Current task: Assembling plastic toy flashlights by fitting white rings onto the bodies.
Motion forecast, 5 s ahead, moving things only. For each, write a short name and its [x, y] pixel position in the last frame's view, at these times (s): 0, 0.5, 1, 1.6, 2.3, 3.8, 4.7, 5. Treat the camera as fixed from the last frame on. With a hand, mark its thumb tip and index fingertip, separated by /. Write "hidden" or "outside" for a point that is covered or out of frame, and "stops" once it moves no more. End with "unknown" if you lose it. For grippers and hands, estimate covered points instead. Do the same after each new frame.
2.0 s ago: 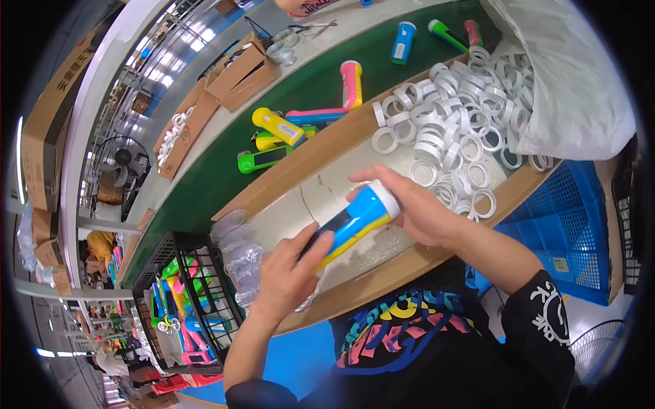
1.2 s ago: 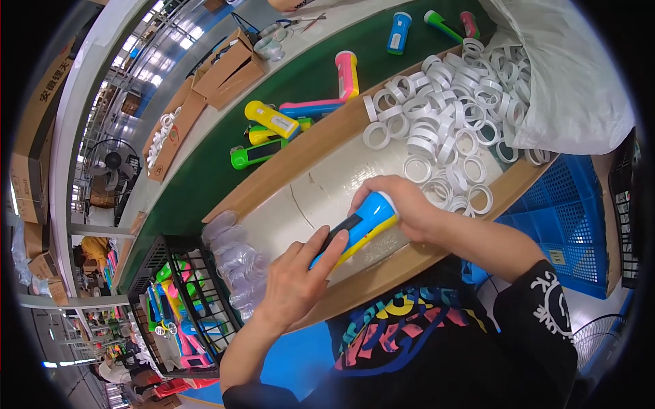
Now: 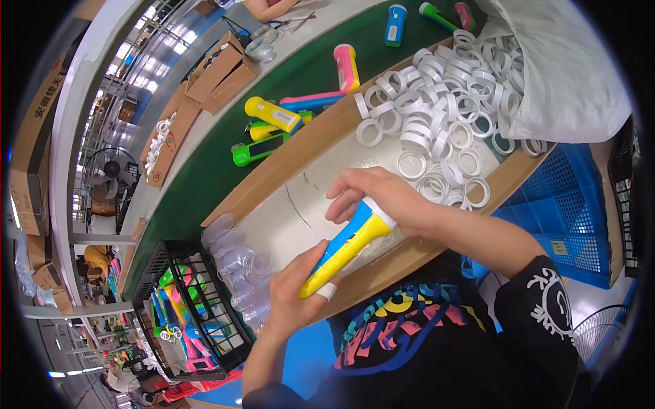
blue and yellow flashlight: [345, 248] [353, 235] [357, 245] [331, 254] [282, 229] [218, 117] stops
blue and yellow flashlight: [273, 115] [273, 115] [273, 115] [273, 115] [273, 115] [292, 95] [280, 183] [287, 211]
white plastic ring: [381, 212] [362, 190] [358, 201] [331, 215] [275, 183] [209, 137] stops
left hand: [336, 281]/[327, 246] [364, 264]/[352, 238] [375, 269]/[348, 238] [379, 290]/[367, 259] [289, 245]/[312, 235] [319, 94]/[312, 87] [255, 266]/[291, 233] [265, 264]/[268, 212]
right hand: [344, 175]/[333, 197] [360, 186]/[350, 173] [357, 188]/[344, 179] [357, 223]/[354, 202] [349, 184]/[353, 160] [346, 177]/[334, 128] [342, 184]/[335, 133] [348, 192]/[331, 153]

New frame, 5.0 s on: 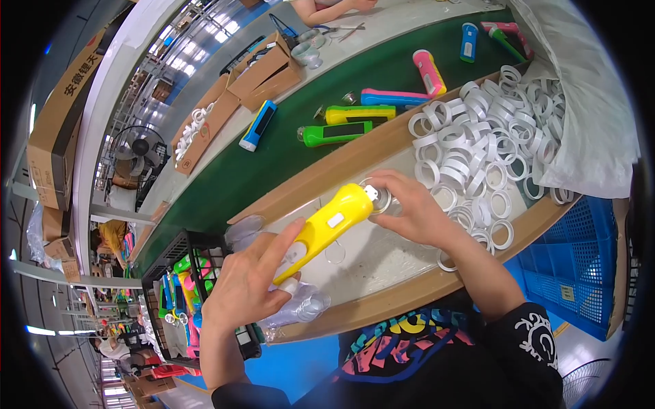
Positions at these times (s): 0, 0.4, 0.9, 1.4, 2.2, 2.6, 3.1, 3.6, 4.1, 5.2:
blue and yellow flashlight: [321, 231] [348, 270] [354, 261] [378, 246] [380, 258] [375, 252] [296, 105] stops
pink and blue flashlight: [394, 98] [394, 98] [394, 98] [394, 98] [394, 98] [394, 98] [394, 98] [394, 98] [394, 98] [282, 200]
white plastic ring: [376, 196] [409, 252] [398, 231] [415, 215] [390, 215] [380, 202] [285, 125] stops
white plastic ring: hidden hidden hidden hidden hidden hidden [404, 228] [383, 210] [408, 173] [366, 212]
clear plastic lens: hidden hidden hidden hidden [334, 255] [334, 255] [335, 252] [352, 220] hidden hidden
left hand: [290, 276]/[302, 229] [322, 306]/[328, 257] [326, 297]/[337, 258] [346, 283]/[364, 241] [391, 292]/[378, 256] [383, 276]/[385, 259] [328, 257]/[329, 238] [339, 209]/[340, 199] [410, 85]/[410, 60] [327, 233]/[309, 183]
right hand: [380, 217]/[370, 177] [381, 293]/[355, 222] [389, 213]/[366, 199] [405, 194]/[388, 213] [401, 209]/[382, 196] [377, 197]/[369, 186] [398, 241]/[403, 218] [384, 232]/[374, 188] [406, 195]/[406, 150] [364, 235]/[352, 178]

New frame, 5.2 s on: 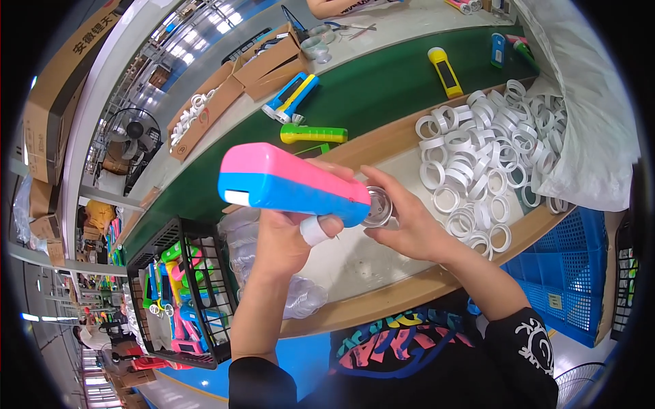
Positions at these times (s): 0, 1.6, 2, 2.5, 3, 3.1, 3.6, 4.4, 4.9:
pink and blue flashlight: [295, 187] [362, 244] [370, 241] [400, 278] [392, 252] [391, 253] [385, 267] [402, 272] [402, 275]
white plastic ring: [376, 207] [402, 225] [396, 207] [406, 229] [409, 213] [403, 214] [389, 216] [417, 232] [412, 235]
left hand: [347, 222]/[329, 170] [330, 281]/[346, 247] [350, 275]/[356, 233] [404, 330]/[414, 305] [395, 287]/[387, 261] [398, 296]/[393, 268] [397, 303]/[396, 281] [411, 308]/[404, 288] [410, 311]/[405, 290]
right hand: [372, 230]/[365, 171] [393, 206]/[371, 202] [393, 186]/[375, 202] [418, 228]/[402, 221] [411, 217]/[408, 208] [421, 214]/[407, 204] [407, 219]/[390, 204] [414, 247]/[417, 239] [419, 233]/[411, 227]

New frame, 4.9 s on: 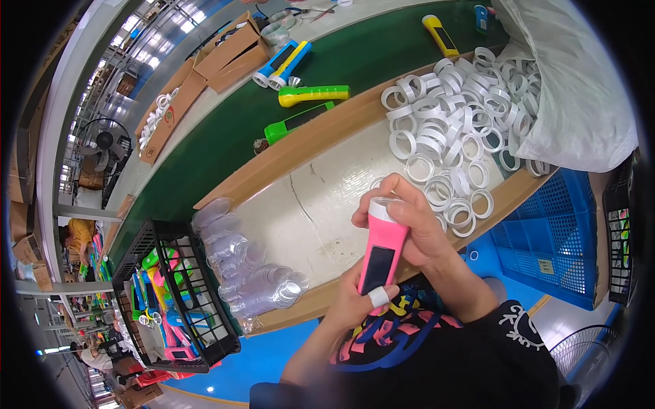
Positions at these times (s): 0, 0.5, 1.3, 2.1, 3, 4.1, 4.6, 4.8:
pink and blue flashlight: [383, 253] [382, 250] [227, 151] [284, 66] stops
green and yellow flashlight: [313, 95] [313, 95] [313, 95] [313, 95] [300, 107] [261, 167] [278, 224] [328, 239]
white plastic ring: [389, 210] [399, 213] [208, 125] [259, 63] stops
white plastic ring: [383, 187] [383, 187] [376, 196] [335, 193] [355, 150] [337, 180] [357, 202] [381, 205]
left hand: [396, 288]/[387, 267] [393, 281]/[380, 258] [234, 168]/[233, 160] [248, 215]/[251, 206] [309, 118]/[303, 98] [228, 202]/[212, 150] [257, 250]/[226, 228] [312, 281]/[292, 252]
right hand: [393, 203]/[384, 198] [402, 209]/[398, 203] [393, 212]/[398, 191] [340, 209]/[325, 178] [357, 168]/[351, 120] [336, 204]/[329, 150] [353, 231]/[333, 158] [361, 253]/[336, 185]

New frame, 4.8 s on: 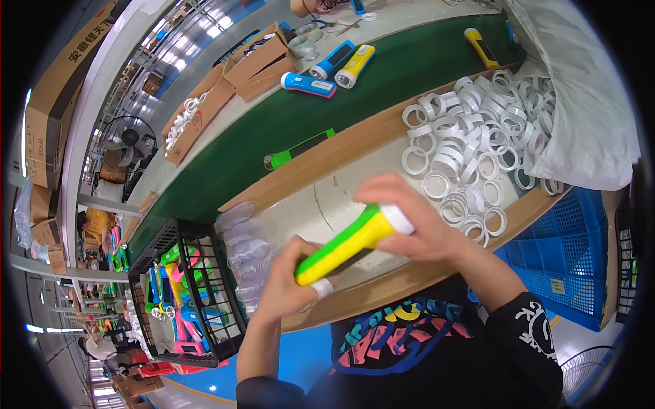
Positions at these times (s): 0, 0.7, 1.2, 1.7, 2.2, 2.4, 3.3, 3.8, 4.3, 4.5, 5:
green and yellow flashlight: [348, 245] [366, 251] [367, 255] [370, 276] [380, 267] [360, 248] [233, 155] stops
green and pink flashlight: [302, 147] [302, 147] [302, 147] [302, 147] [302, 147] [302, 147] [302, 147] [302, 147] [329, 106] [298, 72] [352, 247]
white plastic ring: [398, 218] [387, 209] [381, 205] [375, 225] [389, 235] [364, 201] [229, 134] stops
white plastic ring: hidden hidden hidden hidden hidden hidden [383, 180] [371, 177] [376, 171] [367, 179] [364, 199]
left hand: [330, 285]/[313, 257] [333, 278]/[351, 235] [336, 263]/[375, 254] [376, 303]/[396, 271] [398, 289]/[386, 266] [371, 267]/[371, 249] [262, 209]/[264, 197] [339, 131]/[327, 125] [324, 138]/[305, 125] [302, 102]/[297, 103] [367, 248]/[384, 196]
right hand: [377, 260]/[358, 197] [397, 197]/[375, 207] [401, 194]/[367, 185] [386, 212]/[373, 204] [399, 231]/[392, 215] [388, 192]/[379, 184] [378, 192]/[379, 168] [370, 195]/[367, 153] [371, 191]/[372, 148] [366, 197]/[369, 149] [352, 230]/[339, 187]

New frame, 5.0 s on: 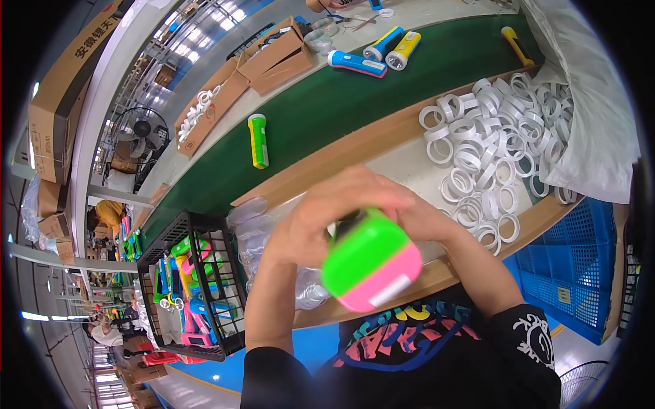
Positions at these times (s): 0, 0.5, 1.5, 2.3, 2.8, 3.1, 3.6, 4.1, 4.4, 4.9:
green and pink flashlight: [370, 259] [304, 237] [370, 256] [357, 245] [348, 264] [359, 290] [371, 298] [387, 312] [372, 265] [389, 263]
white plastic ring: [379, 201] [374, 226] [403, 219] [395, 208] [401, 217] [415, 241] [382, 236] [397, 251] [391, 218] [403, 220]
left hand: [382, 254]/[402, 203] [326, 263]/[295, 201] [329, 287]/[336, 251] [330, 269]/[340, 239] [337, 273]/[339, 243] [348, 298]/[349, 264] [351, 285]/[400, 292] [401, 322]/[399, 292] [392, 281]/[371, 254] [413, 306]/[411, 271]
right hand: [367, 231]/[354, 187] [372, 247]/[364, 209] [386, 207]/[371, 218] [390, 191]/[369, 204] [391, 191]/[369, 207] [387, 224]/[371, 242] [398, 227]/[368, 215] [400, 249]/[402, 244] [384, 212]/[387, 209] [412, 213]/[388, 200]

